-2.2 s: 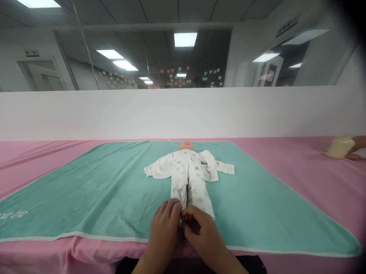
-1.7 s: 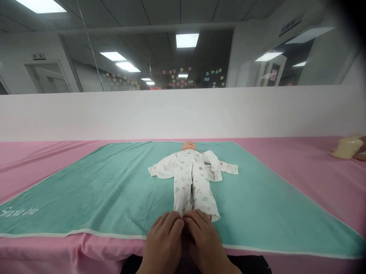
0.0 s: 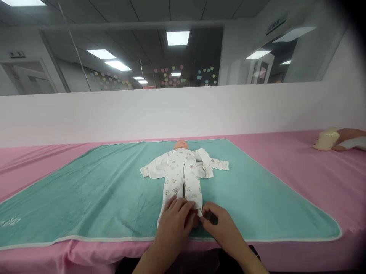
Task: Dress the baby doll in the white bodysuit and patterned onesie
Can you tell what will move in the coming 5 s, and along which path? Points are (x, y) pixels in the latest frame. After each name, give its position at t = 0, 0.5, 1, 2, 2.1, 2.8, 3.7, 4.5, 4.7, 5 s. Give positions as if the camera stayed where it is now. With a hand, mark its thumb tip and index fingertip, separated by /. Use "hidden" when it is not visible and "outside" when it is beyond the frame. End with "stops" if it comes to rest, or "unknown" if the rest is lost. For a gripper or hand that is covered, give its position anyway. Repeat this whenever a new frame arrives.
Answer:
white patterned baby pants: (184, 185) (184, 183) (182, 185) (185, 190) (185, 190) (184, 193) stops
left hand: (191, 213)/(196, 206) (192, 210)/(201, 202) (181, 218)/(193, 204) (188, 225)/(197, 219) (193, 226)/(197, 219) (185, 232)/(195, 228) (170, 162)/(170, 156) (164, 167)/(166, 165) (165, 167)/(166, 168) (162, 167)/(164, 165)
right hand: (205, 218)/(206, 220) (211, 225)/(215, 227) (209, 229)/(209, 228) (215, 222)/(213, 222) (215, 219)/(213, 216) (215, 238)/(208, 229) (169, 173)/(170, 160) (167, 155)/(172, 153) (167, 157)/(169, 155) (167, 149)/(168, 152)

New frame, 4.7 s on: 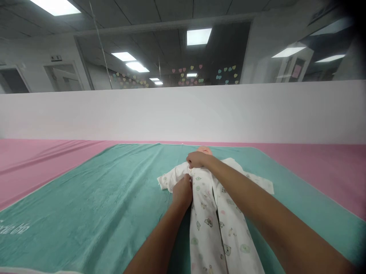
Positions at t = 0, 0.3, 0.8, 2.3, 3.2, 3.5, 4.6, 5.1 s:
white patterned long-sleeved baby top: (206, 174) (207, 174) (211, 172) (216, 174) (212, 174) (211, 173) (215, 175) (214, 177)
left hand: (190, 181)/(191, 181) (186, 181)/(188, 178) (177, 177)/(172, 173) (215, 164)/(206, 160) (205, 157)/(202, 162) (207, 153)/(206, 158) (215, 178)/(216, 180) (193, 195)/(192, 188)
right hand: (191, 167)/(193, 165) (192, 158)/(193, 161) (251, 181)/(252, 186) (245, 178)/(239, 180) (222, 166)/(222, 166) (219, 154)/(218, 158) (222, 185)/(216, 167) (244, 206)/(243, 200)

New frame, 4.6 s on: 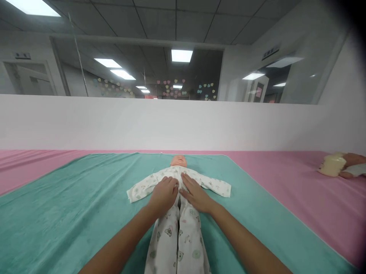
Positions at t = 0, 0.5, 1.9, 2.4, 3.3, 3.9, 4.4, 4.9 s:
left hand: (176, 185)/(178, 187) (157, 203)/(158, 197) (156, 212)/(155, 216) (171, 222)/(176, 224) (154, 203)/(157, 203) (135, 186)/(131, 186) (139, 184)/(138, 184) (125, 178)/(124, 172)
right hand: (182, 191)/(179, 175) (199, 209)/(201, 204) (189, 213)/(181, 208) (186, 214)/(180, 200) (205, 191)/(204, 199) (223, 183)/(226, 190) (225, 185)/(231, 193) (231, 178)/(233, 184)

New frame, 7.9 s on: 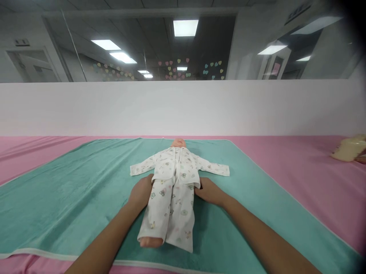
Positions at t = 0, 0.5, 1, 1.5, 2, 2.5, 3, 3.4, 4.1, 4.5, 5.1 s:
white patterned long-sleeved baby top: (177, 164) (177, 164) (177, 164) (176, 170) stops
left hand: (155, 184)/(155, 184) (165, 182)/(167, 174) (172, 184)/(170, 191) (173, 148)/(172, 150) (171, 146)/(171, 148) (174, 147)/(173, 149) (173, 147)/(171, 148) (173, 149)/(172, 149) (173, 148)/(174, 144) (174, 150)/(174, 146) (171, 150)/(176, 148)
right hand: (194, 187)/(192, 189) (189, 180)/(183, 175) (183, 188)/(178, 189) (179, 149)/(184, 154) (180, 142)/(182, 148) (176, 143)/(179, 148) (176, 143)/(177, 150) (176, 147)/(177, 149) (177, 148)/(177, 149) stops

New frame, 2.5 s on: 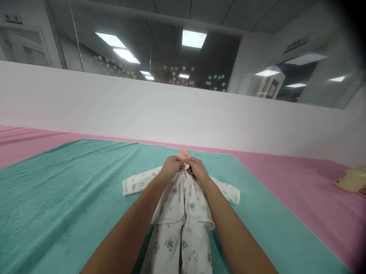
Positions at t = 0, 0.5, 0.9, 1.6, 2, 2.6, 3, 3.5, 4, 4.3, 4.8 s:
left hand: (184, 164)/(183, 166) (183, 164)/(181, 166) (182, 166)/(182, 166) (183, 165)/(183, 160) (181, 167)/(182, 161) (178, 165)/(184, 164) (175, 176)/(182, 172) (177, 184)/(182, 175) (177, 184)/(182, 177) (177, 184)/(183, 177) (178, 185)/(184, 180)
right hand: (186, 159)/(188, 165) (185, 159)/(186, 167) (185, 164)/(185, 166) (186, 164)/(186, 166) (186, 164)/(186, 165) (188, 164)/(186, 164) (181, 182)/(184, 177) (187, 181)/(184, 180) (188, 179)/(184, 176) stops

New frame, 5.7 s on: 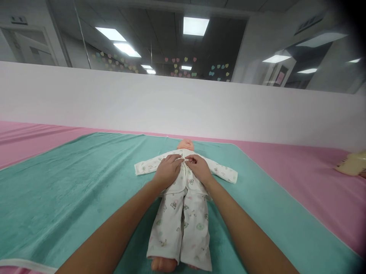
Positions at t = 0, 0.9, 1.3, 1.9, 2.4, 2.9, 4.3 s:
left hand: (179, 165)/(185, 160) (178, 164)/(184, 162) (177, 166)/(182, 169) (186, 170)/(185, 172) (187, 167)/(186, 171) (187, 168)/(186, 172) (182, 169)/(182, 172)
right hand: (188, 162)/(186, 159) (191, 161)/(189, 161) (185, 168)/(193, 171) (188, 167)/(190, 174) (189, 165)/(191, 175) (188, 172)/(188, 171) (190, 172)/(188, 172)

